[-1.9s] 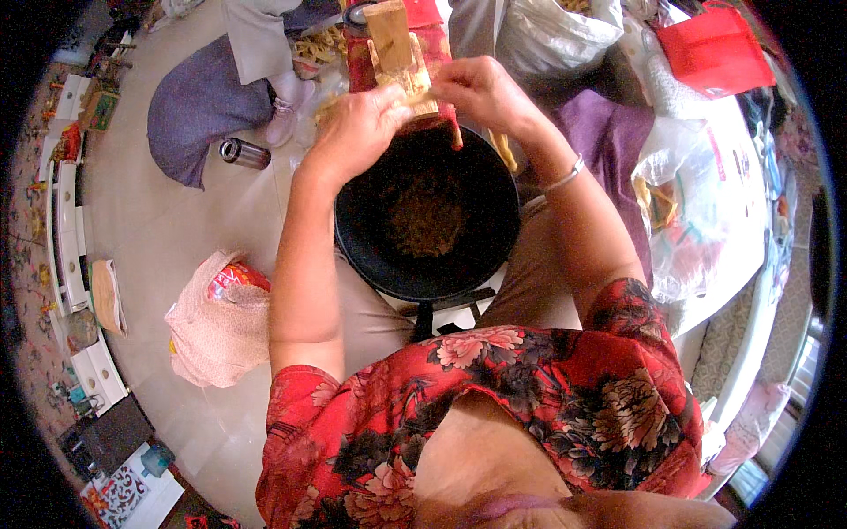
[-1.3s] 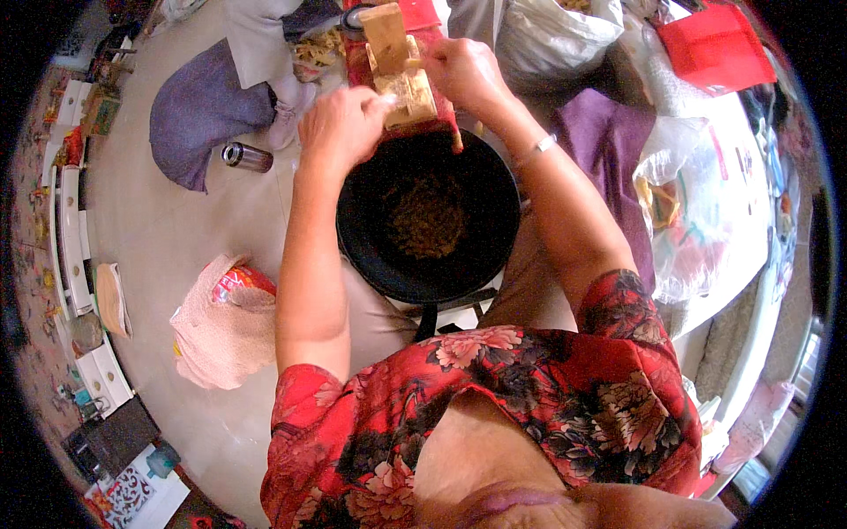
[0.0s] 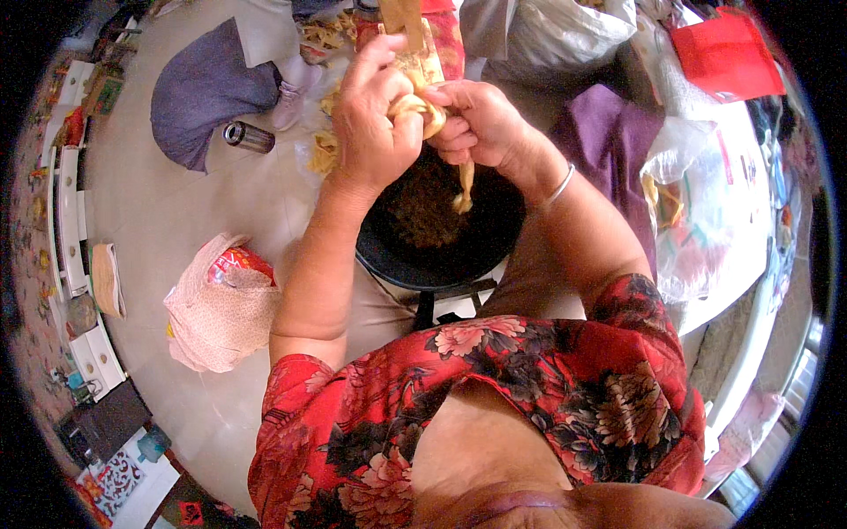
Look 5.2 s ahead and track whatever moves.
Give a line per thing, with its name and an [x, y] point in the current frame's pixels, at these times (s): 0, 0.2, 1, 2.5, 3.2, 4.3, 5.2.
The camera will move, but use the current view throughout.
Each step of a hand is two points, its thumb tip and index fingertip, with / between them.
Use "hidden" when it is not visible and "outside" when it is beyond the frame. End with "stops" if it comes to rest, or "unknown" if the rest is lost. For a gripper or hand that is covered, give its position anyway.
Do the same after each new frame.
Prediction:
yellow tofu skin strip: [426, 116] [456, 184] [426, 107] [485, 127] [402, 96] [430, 102] [433, 104]
left hand: [403, 99]/[408, 90] [399, 98]/[403, 103] [426, 119]/[411, 124] [407, 109]/[397, 106] [328, 64]/[337, 46] [397, 91]/[404, 90] [393, 102]/[393, 101]
right hand: [429, 88]/[442, 116] [422, 102]/[426, 112] [442, 101]/[431, 101] [444, 54]/[461, 59] [421, 87]/[411, 110] [435, 75]/[425, 93] [453, 105]/[438, 102]

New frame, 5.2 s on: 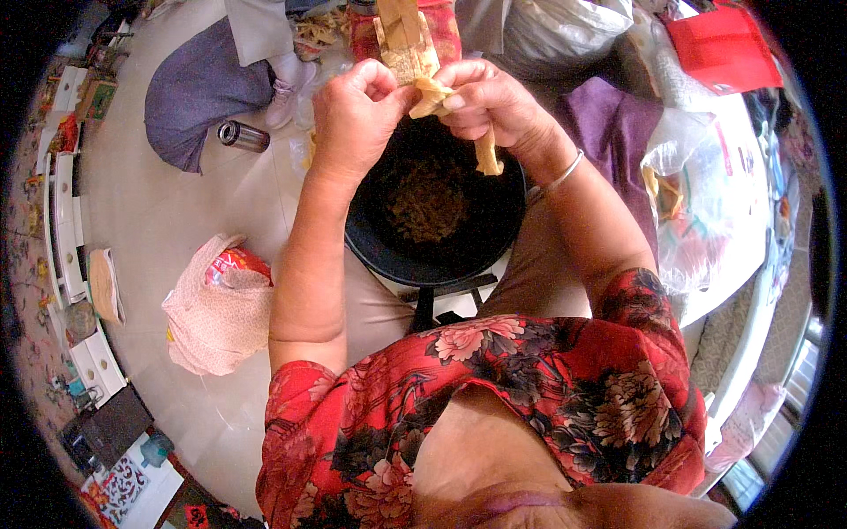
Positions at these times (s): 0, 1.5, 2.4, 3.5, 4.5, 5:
yellow tofu skin strip: [433, 97] [436, 101] [454, 62] [386, 126] [423, 114] [415, 112]
left hand: [391, 95]/[391, 95] [396, 121]/[381, 154] [381, 92]/[385, 110] [314, 54]/[335, 56] [413, 102]/[408, 103] [401, 109]/[404, 112]
right hand: [453, 97]/[438, 94] [457, 87]/[458, 101] [477, 56]/[426, 41] [395, 125]/[402, 150] [428, 93]/[439, 119] [421, 117]/[414, 113]

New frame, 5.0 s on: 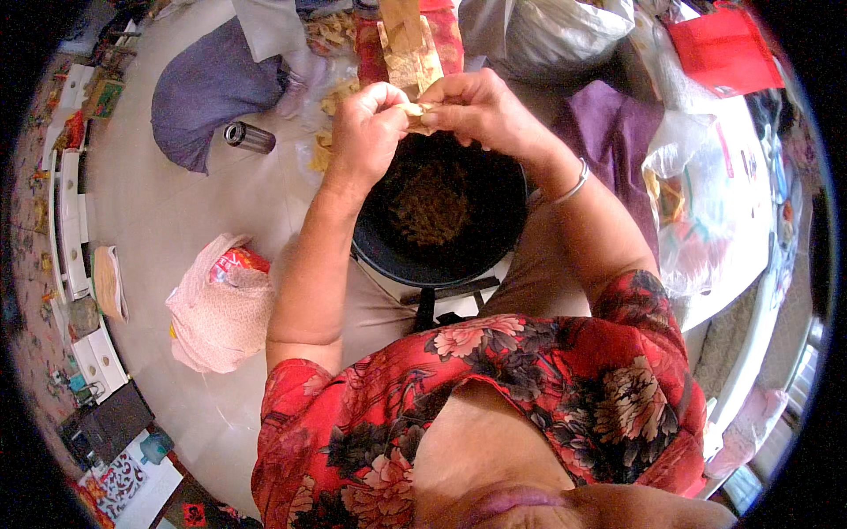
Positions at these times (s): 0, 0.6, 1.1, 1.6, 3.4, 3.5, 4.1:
yellow tofu skin strip: [417, 114] [413, 103] [412, 109] [426, 88] [405, 50] [406, 50] [412, 69]
left hand: [404, 111]/[407, 113] [413, 117]/[408, 119] [373, 102]/[373, 127] [412, 100]/[400, 103] [388, 56]/[384, 42] [388, 55]/[384, 42] [400, 77]/[391, 68]
right hand: [422, 119]/[416, 114] [426, 94]/[418, 113] [450, 96]/[453, 110] [445, 80]/[447, 80] [425, 40]/[426, 43] [425, 40]/[426, 43] [431, 57]/[437, 53]

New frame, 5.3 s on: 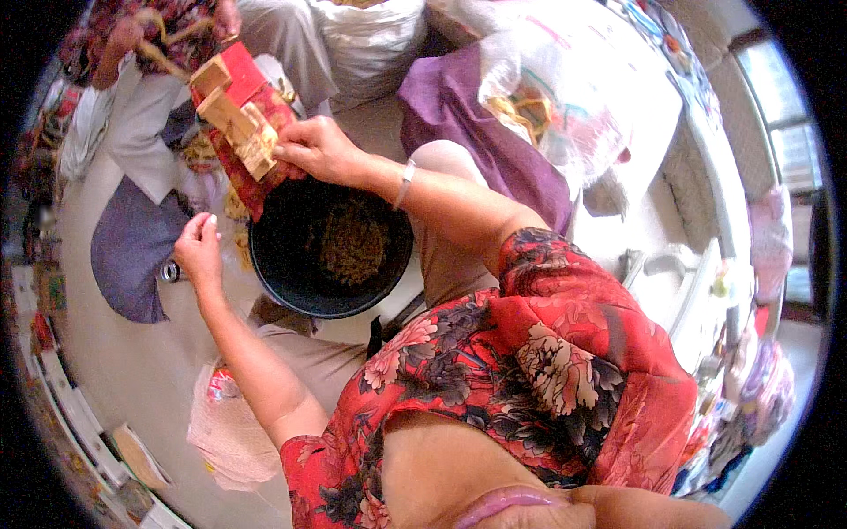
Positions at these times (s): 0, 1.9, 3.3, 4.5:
long yellow tofu skin strip: hidden [508, 256] [394, 229] [339, 199]
left hand: [213, 219]/[207, 215] [305, 160]/[431, 97] [330, 155]/[339, 171] [154, 188]/[176, 184]

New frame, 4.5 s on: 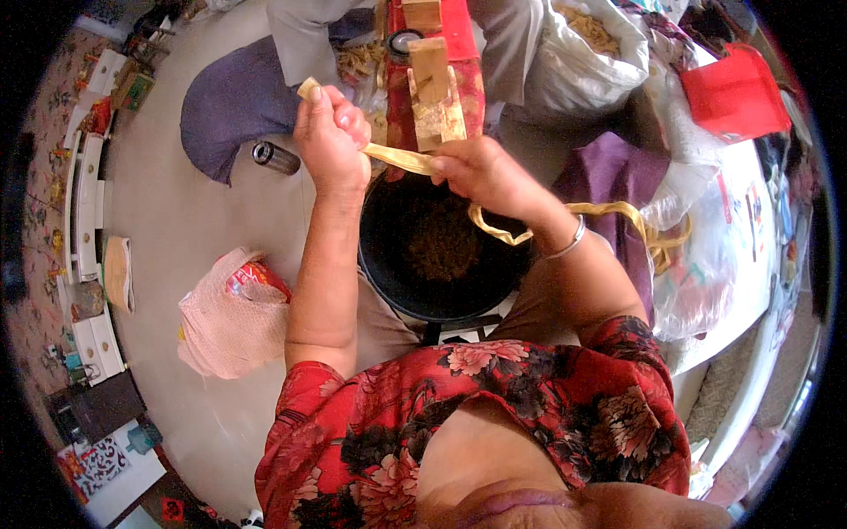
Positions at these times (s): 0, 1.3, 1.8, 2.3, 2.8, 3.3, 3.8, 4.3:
long yellow tofu skin strip: [500, 235] [505, 229] [503, 221] [502, 214] [516, 225] [514, 205] [500, 210] [480, 209]
left hand: [316, 84]/[343, 96] [431, 150]/[421, 153] [444, 154]/[442, 153] [413, 143]/[396, 165] [437, 154]/[429, 143] [423, 113]/[419, 106] [437, 131]/[435, 119] [307, 96]/[345, 93]
right hand: [436, 159]/[438, 178] [459, 160]/[452, 161] [459, 143]/[451, 136] [467, 136]/[470, 153] [461, 147]/[463, 157] [461, 96]/[463, 101] [445, 103]/[443, 124] [433, 143]/[428, 165]

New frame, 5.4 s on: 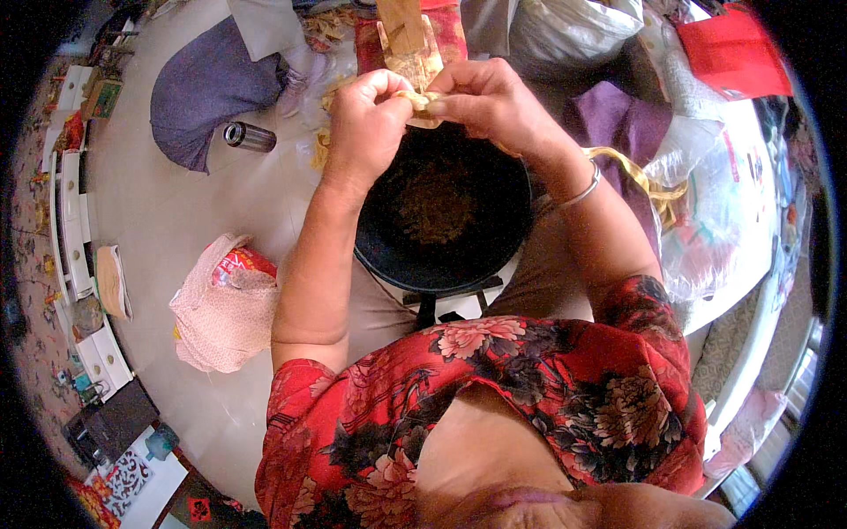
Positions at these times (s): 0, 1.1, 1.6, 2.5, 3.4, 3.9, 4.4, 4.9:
long yellow tofu skin strip: [508, 149] [510, 152] [599, 148] [470, 174] [420, 107] [506, 149] [521, 152] [524, 137]
left hand: [406, 96]/[407, 99] [423, 115]/[409, 103] [397, 54]/[386, 50] [301, 68]/[328, 39] [396, 92]/[402, 99] [426, 107]/[409, 103] [392, 100]/[389, 118] [412, 100]/[400, 97]
right hand: [431, 102]/[433, 108] [434, 104]/[437, 108] [431, 35]/[435, 35] [423, 80]/[404, 96] [425, 107]/[424, 101] [436, 88]/[427, 94] [460, 81]/[455, 87] [450, 76]/[453, 74]

